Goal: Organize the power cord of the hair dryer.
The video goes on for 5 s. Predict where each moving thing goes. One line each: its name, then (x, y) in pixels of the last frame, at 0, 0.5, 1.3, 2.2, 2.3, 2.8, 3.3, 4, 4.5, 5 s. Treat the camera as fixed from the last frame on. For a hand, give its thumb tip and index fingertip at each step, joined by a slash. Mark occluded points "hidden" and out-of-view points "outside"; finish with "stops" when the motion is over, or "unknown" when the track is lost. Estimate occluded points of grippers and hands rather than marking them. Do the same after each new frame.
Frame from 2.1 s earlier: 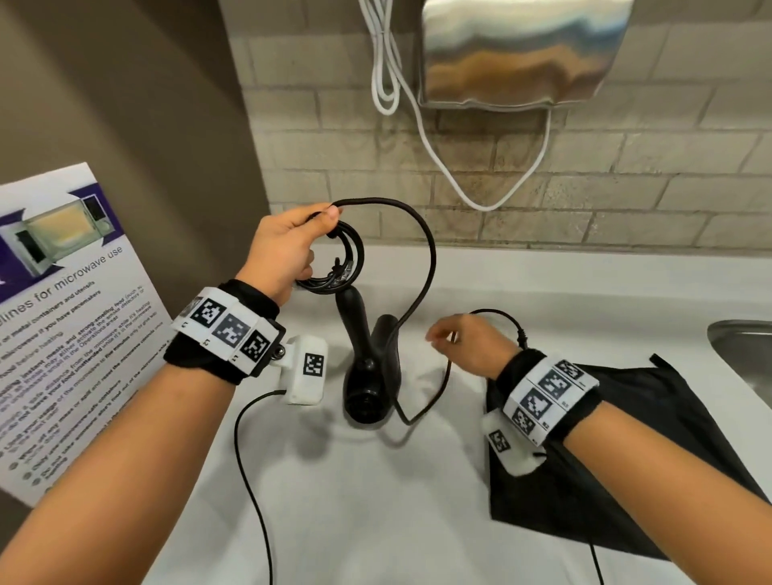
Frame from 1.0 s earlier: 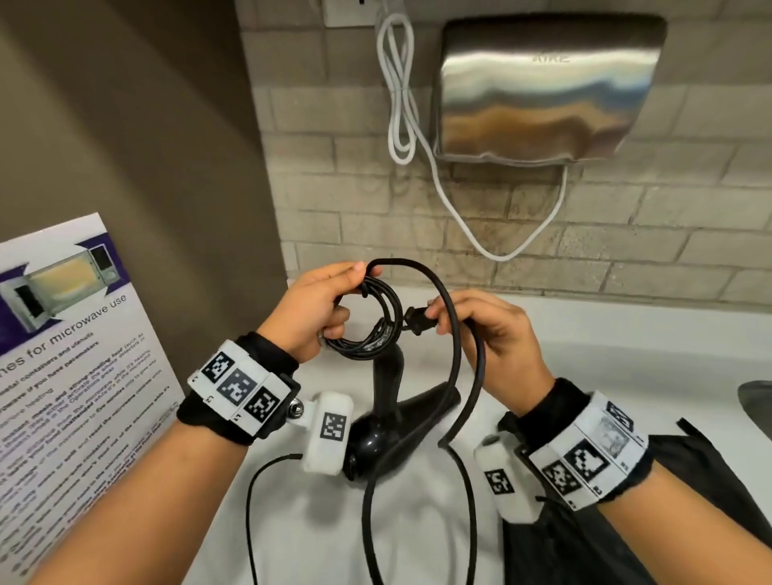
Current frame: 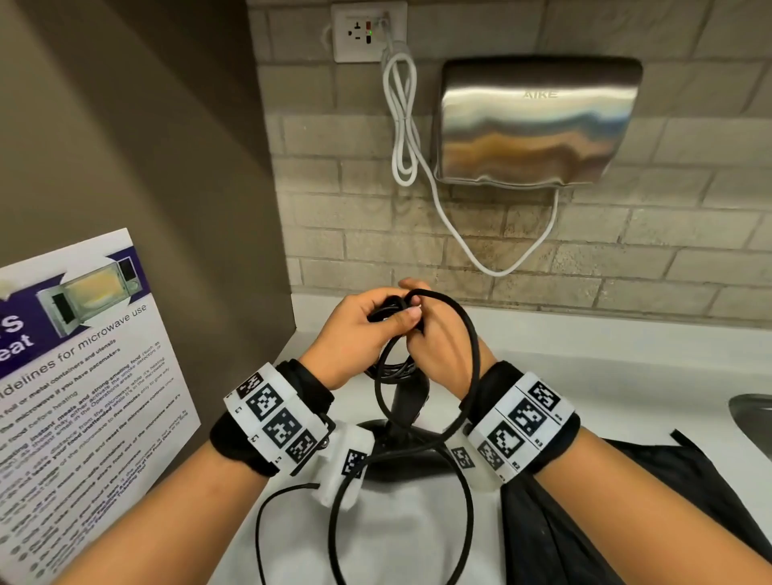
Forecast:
black hair dryer: (404, 451) (404, 449) (399, 460) (395, 462) (397, 462) (399, 465) stops
black power cord: (398, 340) (397, 339) (387, 327) (374, 331) (378, 334) (387, 331) (388, 333) (382, 337) (381, 328) (389, 329)
left hand: (410, 314)/(423, 296) (378, 291)/(396, 292) (366, 273)/(391, 275) (357, 275)/(379, 286) (364, 280)/(384, 294) (367, 274)/(391, 286) (370, 276)/(390, 291) (359, 285)/(382, 297) (367, 269)/(389, 285) (382, 271)/(404, 287)
right hand: (407, 318)/(388, 280) (473, 313)/(470, 322) (427, 370)/(393, 349) (495, 281)/(479, 278) (499, 273)/(482, 269) (411, 323)/(408, 325) (434, 286)/(431, 298) (495, 348)/(496, 349) (404, 346)/(393, 288) (424, 346)/(402, 340)

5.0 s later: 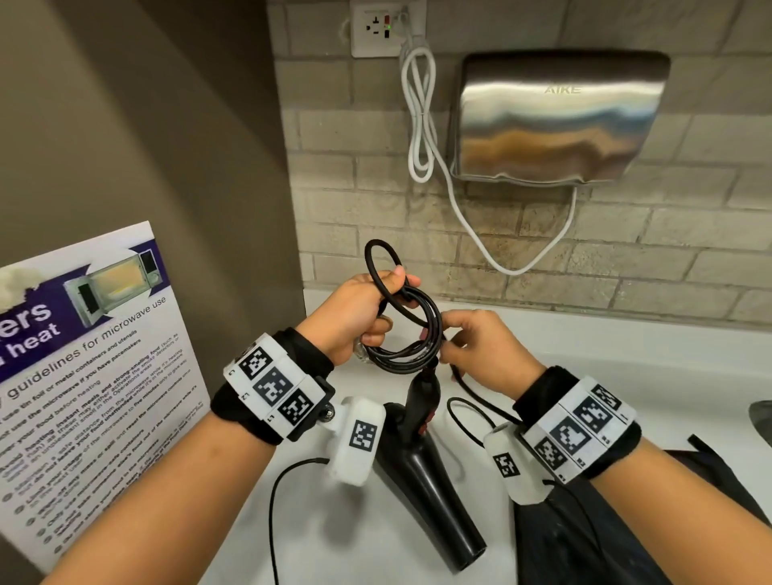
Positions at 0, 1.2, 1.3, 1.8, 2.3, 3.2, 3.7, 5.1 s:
black power cord: (405, 326) (403, 334) (406, 334) (392, 323) (392, 354) (390, 371) (409, 350) (397, 337)
left hand: (399, 267)/(421, 284) (403, 282)/(417, 286) (410, 285)/(422, 292) (389, 286)/(395, 281) (400, 314)/(416, 308) (404, 330)/(417, 338) (414, 311)/(432, 312) (413, 295)/(428, 301)
right hand: (440, 343)/(418, 337) (405, 310)/(418, 304) (407, 313)/(425, 307) (415, 339)/(408, 348) (439, 326)/(429, 326) (469, 404)/(464, 374) (440, 444)/(425, 414) (431, 453)/(434, 454)

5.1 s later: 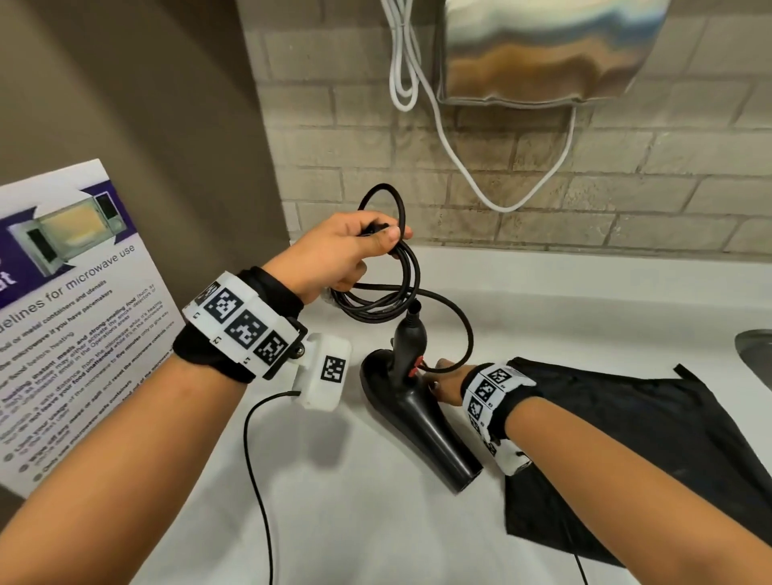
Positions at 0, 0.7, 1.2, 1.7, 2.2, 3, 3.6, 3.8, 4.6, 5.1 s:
black power cord: (384, 280) (380, 278) (372, 261) (401, 260) (405, 270) (394, 288) (391, 274) (391, 277) (399, 280) (402, 278)
left hand: (395, 230)/(412, 235) (388, 222)/(405, 236) (375, 208)/(390, 219) (411, 206)/(430, 216) (415, 218)/(436, 226) (400, 236)/(414, 249) (391, 217)/(413, 225) (391, 218)/(414, 227) (403, 241)/(416, 244) (407, 230)/(428, 232)
right hand: (423, 393)/(426, 393) (511, 263)/(502, 267) (546, 198)/(540, 204) (412, 272)/(415, 270) (410, 259)/(412, 240) (471, 241)/(463, 232) (443, 277)/(453, 275) (451, 273)/(448, 265) (434, 262)/(409, 285) (442, 236)/(431, 227)

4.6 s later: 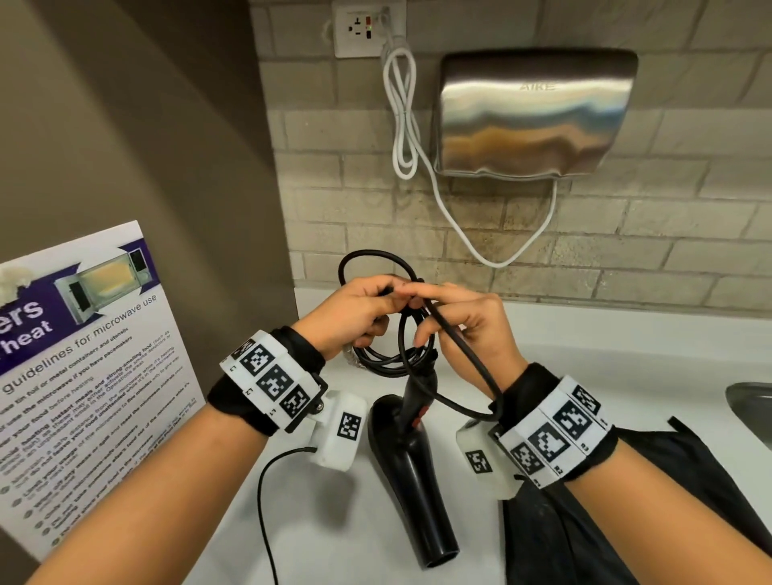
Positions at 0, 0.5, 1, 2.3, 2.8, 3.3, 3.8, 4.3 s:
black hair dryer: (405, 456) (403, 456) (396, 453) (380, 449) (380, 452) (375, 451) (366, 459) (347, 458)
black power cord: (401, 333) (403, 330) (378, 312) (368, 313) (360, 321) (354, 319) (353, 311) (343, 318)
left hand: (404, 297)/(416, 300) (408, 287)/(427, 290) (371, 267)/(389, 269) (373, 259)/(390, 271) (370, 272)/(383, 288) (340, 267)/(363, 267) (330, 259)/(358, 265) (329, 262)/(353, 275)
right hand: (432, 317)/(410, 338) (439, 292)/(430, 285) (498, 307)/(467, 291) (400, 338)/(384, 332) (447, 318)/(426, 309) (476, 370)/(462, 373) (456, 377)/(450, 379) (404, 291)/(399, 284)

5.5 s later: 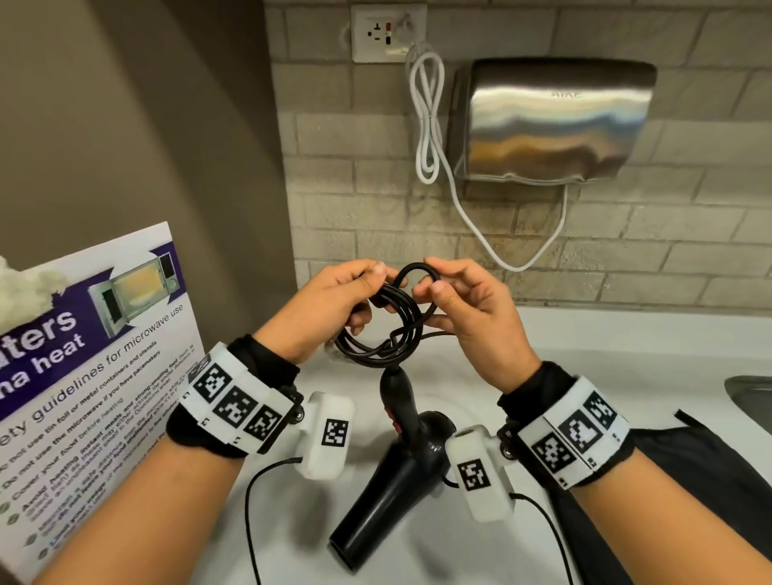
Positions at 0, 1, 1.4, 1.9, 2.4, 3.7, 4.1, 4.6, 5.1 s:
black power cord: (386, 323) (386, 341) (381, 326) (373, 336) (371, 353) (369, 287) (384, 302) (397, 318) (402, 329)
left hand: (382, 267)/(405, 280) (407, 289)/(408, 298) (387, 280)/(393, 285) (389, 292)/(399, 288) (397, 313)/(400, 318) (368, 240)/(380, 236) (377, 251)/(393, 253) (395, 259)/(403, 272) (403, 279)/(419, 279)
right hand: (424, 284)/(422, 266) (386, 342)/(407, 317) (398, 319)/(374, 338) (417, 314)/(403, 314) (425, 286)/(407, 276) (496, 484)/(503, 479) (477, 329)/(470, 325) (403, 317)/(420, 310) (404, 311)/(416, 281)

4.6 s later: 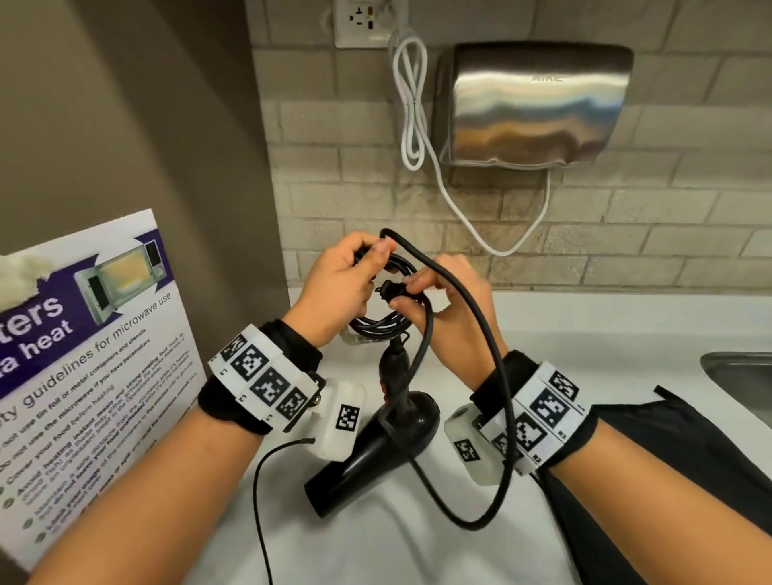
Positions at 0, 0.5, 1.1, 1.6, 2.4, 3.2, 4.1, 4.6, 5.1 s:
black hair dryer: (386, 439) (398, 448) stops
black power cord: (386, 299) (391, 310) (374, 298) (381, 299) (387, 307) (391, 313) (383, 309) (376, 298) (393, 336)
left hand: (382, 242)/(391, 254) (391, 261)/(406, 261) (351, 236)/(380, 244) (363, 236)/(389, 237) (363, 234)/(391, 256) (383, 243)/(409, 261) (392, 256)/(400, 260) (373, 253)/(385, 251) (406, 293)/(415, 299)
right hand: (392, 298)/(408, 290) (392, 293)/(404, 263) (527, 333)/(530, 342) (418, 330)/(394, 303) (452, 352)/(444, 359) (385, 282)/(406, 265) (385, 281)/(389, 268) (413, 294)/(394, 301) (421, 260)/(410, 263)

